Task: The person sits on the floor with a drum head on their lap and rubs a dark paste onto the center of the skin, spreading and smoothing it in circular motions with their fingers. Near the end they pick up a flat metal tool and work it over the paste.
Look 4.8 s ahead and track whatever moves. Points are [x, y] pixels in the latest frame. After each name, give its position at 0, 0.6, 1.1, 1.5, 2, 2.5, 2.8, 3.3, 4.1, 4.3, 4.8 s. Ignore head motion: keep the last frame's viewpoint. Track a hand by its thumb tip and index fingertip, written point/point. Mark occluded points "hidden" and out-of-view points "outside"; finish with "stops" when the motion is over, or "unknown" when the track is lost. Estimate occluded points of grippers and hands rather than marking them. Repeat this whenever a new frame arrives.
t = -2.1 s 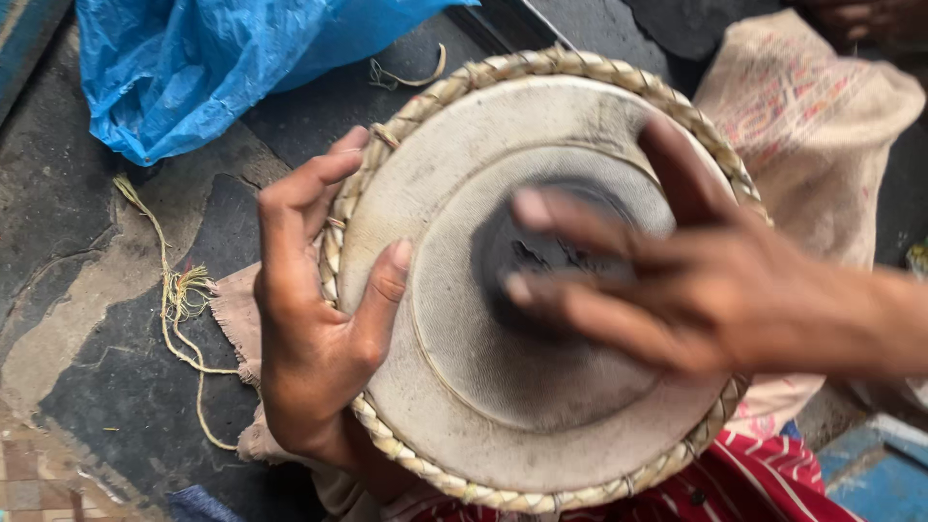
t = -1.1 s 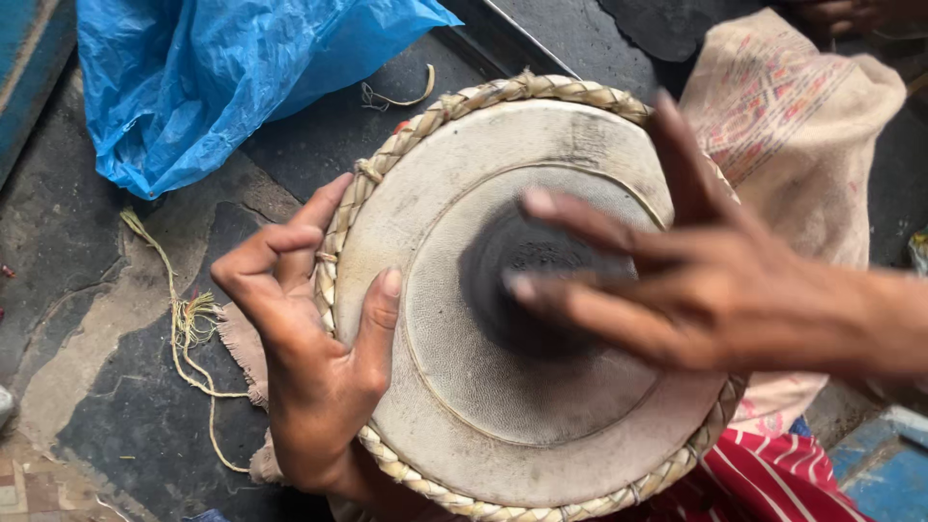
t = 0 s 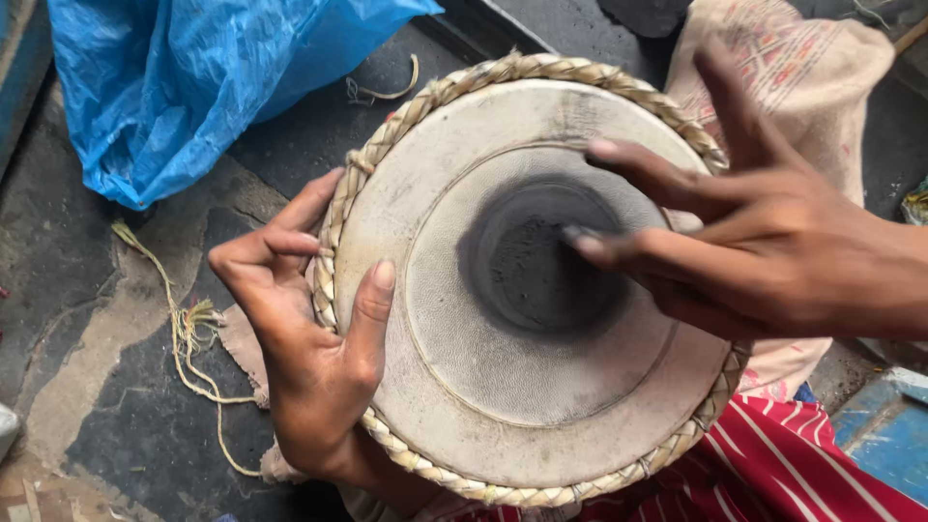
left hand: [389, 265]/[310, 259] [394, 262]/[318, 259] [390, 262]/[314, 263] [387, 262]/[305, 265] [384, 264]/[303, 265] [390, 263]/[314, 263] [389, 269]/[318, 263] [395, 262]/[343, 273] [397, 260]/[340, 262] [395, 263]/[349, 275] [392, 265]/[350, 274]
right hand: [625, 266]/[572, 246] [639, 312]/[591, 271] [637, 310]/[589, 263] [637, 310]/[586, 281] [620, 341]/[589, 316] [644, 326]/[604, 304] [625, 276]/[586, 246] [620, 262]/[585, 248] [639, 313]/[583, 302] [620, 283]/[585, 268] [616, 337]/[599, 315]

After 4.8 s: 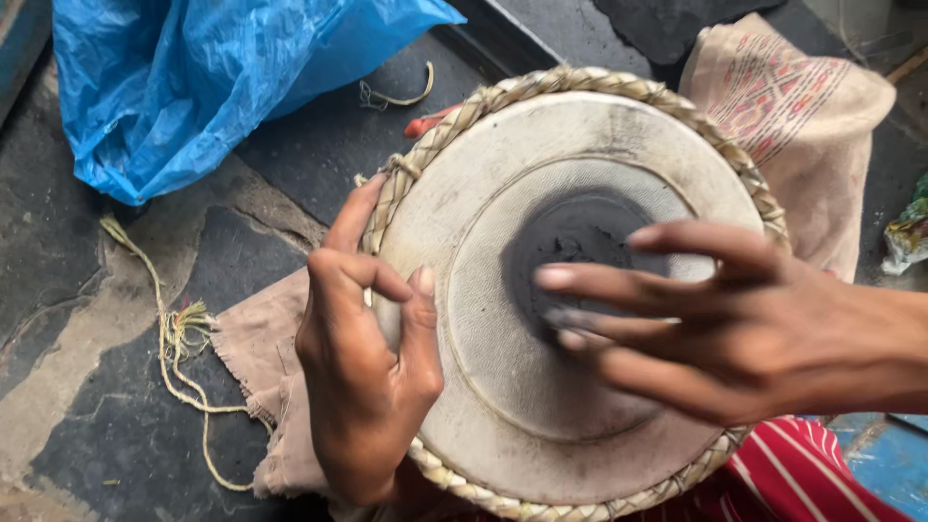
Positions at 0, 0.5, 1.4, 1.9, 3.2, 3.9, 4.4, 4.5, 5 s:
left hand: [422, 271]/[383, 279] [419, 275]/[380, 284] [410, 283]/[376, 275] [408, 280]/[372, 276] [383, 296]/[347, 288] [438, 306]/[370, 276] [444, 300]/[380, 282] [447, 301]/[383, 284] [453, 302]/[381, 278]
right hand: [645, 351]/[629, 329] [666, 364]/[609, 320] [639, 264]/[608, 245] [640, 359]/[569, 302] [722, 275]/[720, 229] [640, 351]/[582, 315] [642, 368]/[605, 324] [647, 364]/[619, 318] [631, 354]/[562, 291]

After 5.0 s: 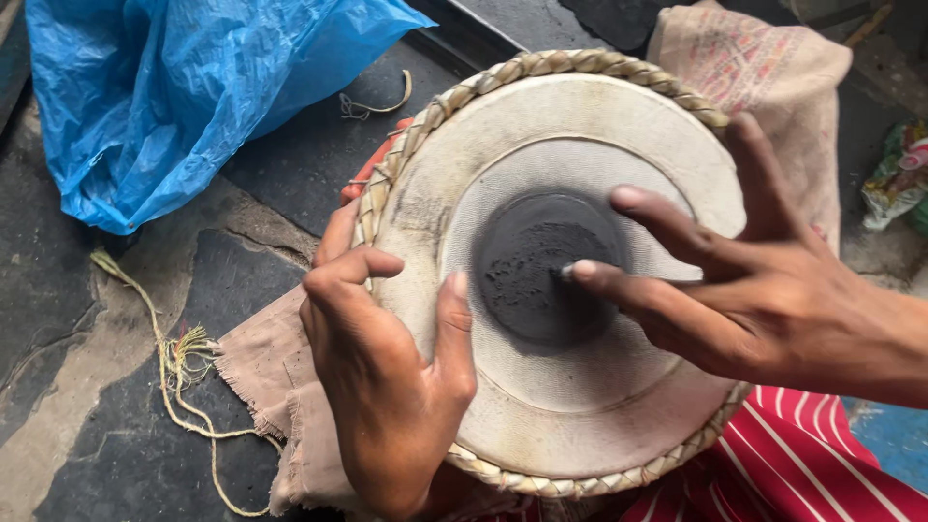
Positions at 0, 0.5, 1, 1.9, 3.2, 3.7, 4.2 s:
left hand: [458, 285]/[388, 265] [458, 289]/[393, 268] [448, 283]/[386, 271] [426, 270]/[381, 276] [420, 293]/[386, 285] [415, 300]/[388, 291] [418, 299]/[397, 297]
right hand: [631, 316]/[560, 260] [627, 297]/[559, 254] [614, 273]/[571, 249] [624, 346]/[611, 324] [608, 327]/[578, 310] [615, 344]/[587, 332] [642, 307]/[599, 273]

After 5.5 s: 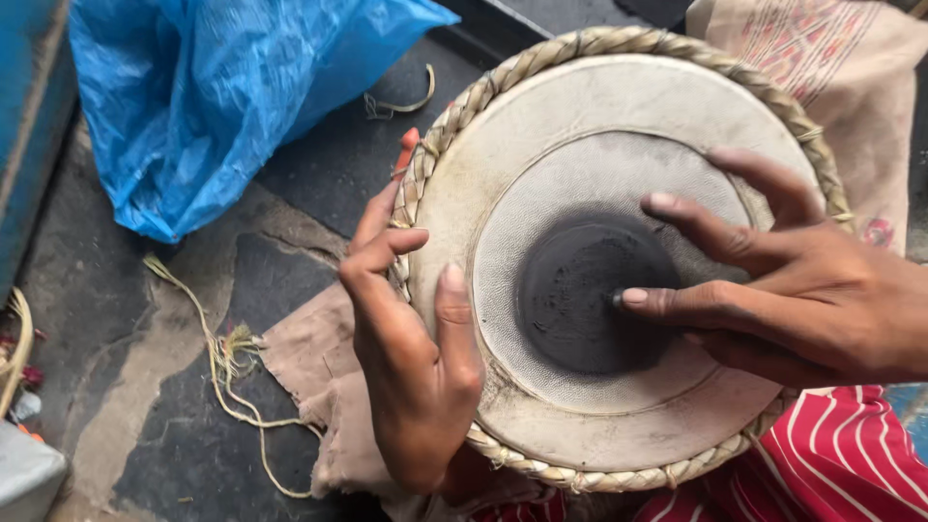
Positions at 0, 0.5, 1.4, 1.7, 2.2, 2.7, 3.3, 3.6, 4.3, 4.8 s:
tabla drum with braided rim and black center: [619, 260] [608, 254] [614, 255] [612, 256] [611, 253] [608, 253] [607, 256] [610, 252] [612, 256] [585, 257]
left hand: [438, 273]/[405, 249] [442, 283]/[424, 273] [425, 300]/[429, 292] [427, 329]/[445, 319] [423, 322]/[441, 315] [417, 321]/[435, 312] [426, 326]/[444, 318] [432, 325]/[447, 318] [366, 292]/[322, 282] [477, 288]/[439, 277]
right hand: [697, 321]/[646, 282] [668, 291]/[621, 264] [669, 386]/[626, 356] [655, 315]/[608, 278] [632, 357]/[629, 346] [675, 374]/[641, 364] [684, 348]/[648, 336] [645, 329]/[617, 308] [732, 231]/[702, 185] [713, 369]/[656, 332]

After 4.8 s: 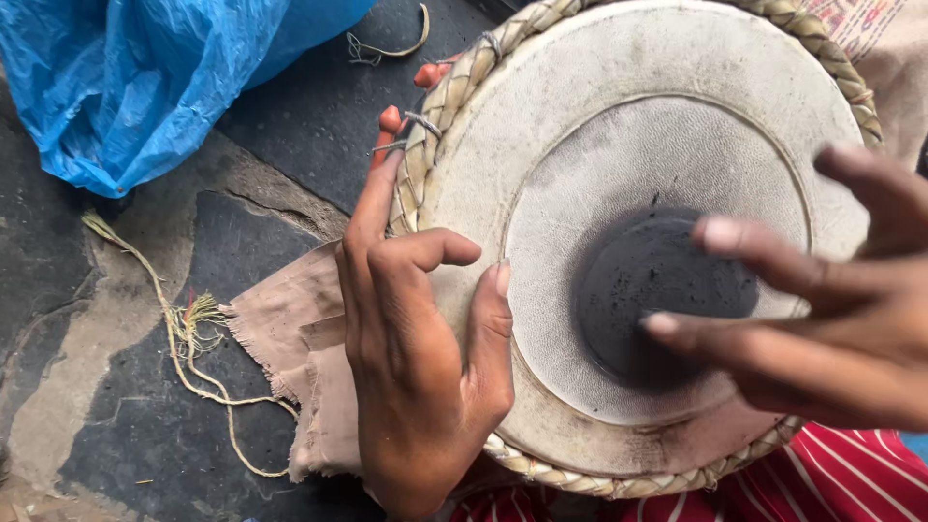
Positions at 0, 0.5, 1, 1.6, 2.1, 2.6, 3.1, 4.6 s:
left hand: [499, 268]/[457, 253] [496, 259]/[460, 272] [494, 273]/[465, 276] [485, 288]/[461, 293] [471, 285]/[450, 286] [461, 302]/[448, 299] [444, 292]/[421, 281] [460, 258]/[421, 268]
right hand: [743, 360]/[688, 320] [733, 364]/[700, 314] [733, 313]/[687, 273] [723, 313]/[674, 265] [673, 386]/[635, 320] [687, 405]/[673, 367] [798, 294]/[803, 243] [708, 349]/[674, 325]

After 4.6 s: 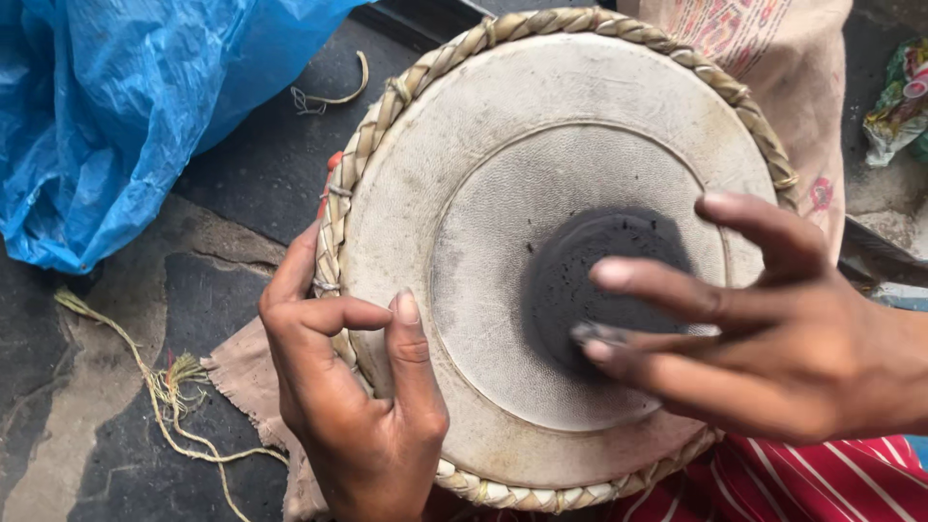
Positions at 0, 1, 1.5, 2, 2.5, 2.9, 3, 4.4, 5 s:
left hand: [405, 299]/[366, 315] [392, 299]/[334, 322] [385, 305]/[338, 328] [372, 309]/[326, 328] [340, 334]/[280, 320] [322, 377]/[274, 358] [324, 351]/[253, 313] [444, 317]/[403, 343] [438, 315]/[404, 347]
right hand: [663, 356]/[627, 336] [658, 328]/[632, 300] [623, 339]/[585, 303] [652, 408]/[618, 373] [730, 289]/[741, 252] [676, 191]/[653, 132] [673, 239]/[650, 181] [662, 260]/[625, 234] [657, 287]/[633, 267]

